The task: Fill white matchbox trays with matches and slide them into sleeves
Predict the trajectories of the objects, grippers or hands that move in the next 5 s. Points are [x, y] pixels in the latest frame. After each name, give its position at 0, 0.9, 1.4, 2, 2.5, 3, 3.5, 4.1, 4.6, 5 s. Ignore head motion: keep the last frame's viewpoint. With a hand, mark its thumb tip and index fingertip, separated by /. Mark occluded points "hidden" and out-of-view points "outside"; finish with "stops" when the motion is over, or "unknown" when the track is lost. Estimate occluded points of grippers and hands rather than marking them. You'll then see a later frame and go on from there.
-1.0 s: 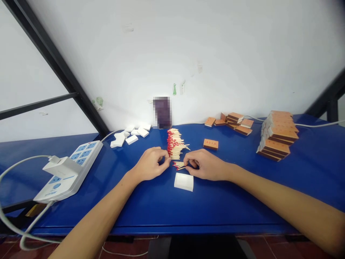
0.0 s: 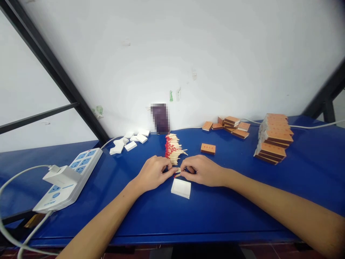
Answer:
left hand: [177, 169]/[168, 173] [171, 171]/[171, 168] [173, 172]/[173, 171] [173, 174]/[173, 172] [172, 172]/[172, 171] [173, 179]/[163, 177] [172, 179]/[163, 178] [173, 176]/[162, 176] [174, 178]/[162, 177] [171, 172]/[167, 174]

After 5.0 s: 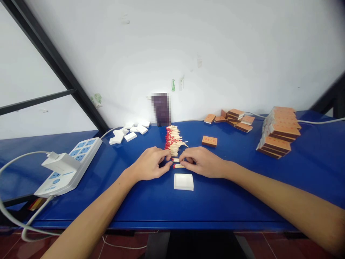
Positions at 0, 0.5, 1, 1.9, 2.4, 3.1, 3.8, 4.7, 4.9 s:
right hand: [183, 163]/[181, 165] [184, 162]/[179, 164] [184, 163]/[179, 164] [184, 164]/[178, 165] [185, 166]/[176, 169] [185, 166]/[174, 166] stops

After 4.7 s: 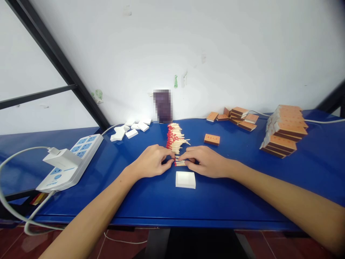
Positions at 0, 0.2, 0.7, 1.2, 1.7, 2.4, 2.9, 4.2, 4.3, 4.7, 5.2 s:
left hand: [171, 161]/[174, 161] [171, 162]/[174, 162] [169, 157]/[173, 157] [168, 158]/[174, 158] [166, 156]/[172, 156] [167, 157]/[175, 155] [167, 157]/[173, 158] stops
right hand: [187, 163]/[178, 163] [187, 163]/[178, 163] [188, 158]/[179, 161] [188, 159]/[178, 160] [188, 159]/[179, 160] [187, 158]/[177, 157] [186, 158]/[178, 157] [187, 158]/[177, 155] [187, 158]/[177, 156] [189, 159]/[184, 159] [187, 164]/[187, 163]

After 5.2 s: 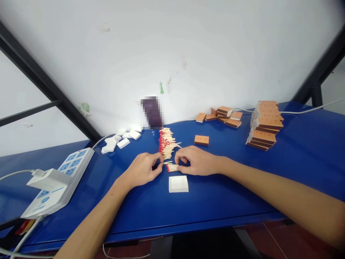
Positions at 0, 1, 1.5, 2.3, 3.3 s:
left hand: [162, 165]/[162, 166] [169, 169]/[169, 165] [169, 169]/[169, 166] [167, 171]/[171, 163] [160, 150]/[159, 154]
right hand: [179, 168]/[180, 167] [177, 167]/[178, 167] [176, 167]/[171, 165] stops

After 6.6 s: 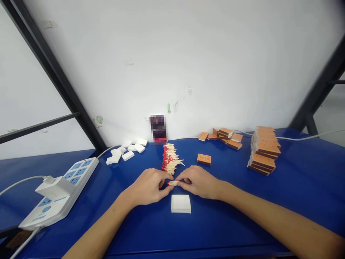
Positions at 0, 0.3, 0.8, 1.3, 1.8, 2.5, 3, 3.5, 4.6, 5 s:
small bunch of red-tipped matches: [173, 183] [174, 183] [174, 183] [175, 184] [176, 182] [180, 202] [181, 201] [178, 192] stops
white matchbox tray: [181, 204] [181, 204] [181, 204] [181, 204] [181, 204] [181, 204] [181, 201] [179, 189] stops
left hand: [173, 187]/[172, 187] [174, 186]/[172, 189] [173, 184]/[169, 185] [174, 186]/[169, 185] [175, 186]/[171, 186] [181, 208]/[175, 204] [180, 216]/[176, 200] [178, 197]/[174, 192] [181, 198]/[178, 189] [181, 199]/[175, 192]
right hand: [178, 184]/[175, 186] [178, 184]/[176, 184] [180, 184]/[180, 187] [179, 184]/[183, 186] [181, 186]/[184, 187] [189, 209]/[189, 207] [188, 213]/[185, 203] [183, 195]/[184, 193] [183, 187]/[185, 191] [182, 186]/[188, 191]

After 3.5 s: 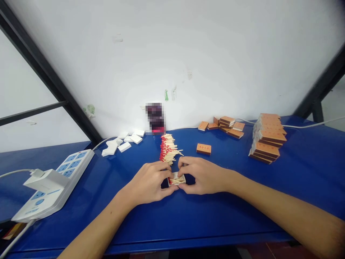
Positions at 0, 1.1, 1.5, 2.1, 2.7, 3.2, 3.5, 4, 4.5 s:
small bunch of red-tipped matches: [176, 182] [176, 180] [177, 181] [177, 181] [176, 178] [176, 179] [180, 186] [180, 190] [180, 190]
white matchbox tray: [177, 179] [177, 178] [178, 179] [178, 179] [178, 176] [178, 176] [180, 183] [180, 187] [180, 187]
left hand: [176, 187]/[172, 181] [179, 188]/[176, 179] [179, 188]/[173, 182] [179, 188]/[174, 181] [178, 186]/[176, 177] [178, 186]/[175, 178] [182, 196]/[174, 183] [180, 200]/[176, 184] [160, 162]/[160, 162]
right hand: [182, 185]/[182, 183] [181, 177]/[183, 181] [180, 176]/[186, 181] [182, 178]/[185, 184] [182, 175]/[183, 180] [181, 179]/[180, 178] [181, 174]/[182, 177] [182, 166]/[175, 164] [179, 164]/[178, 160]

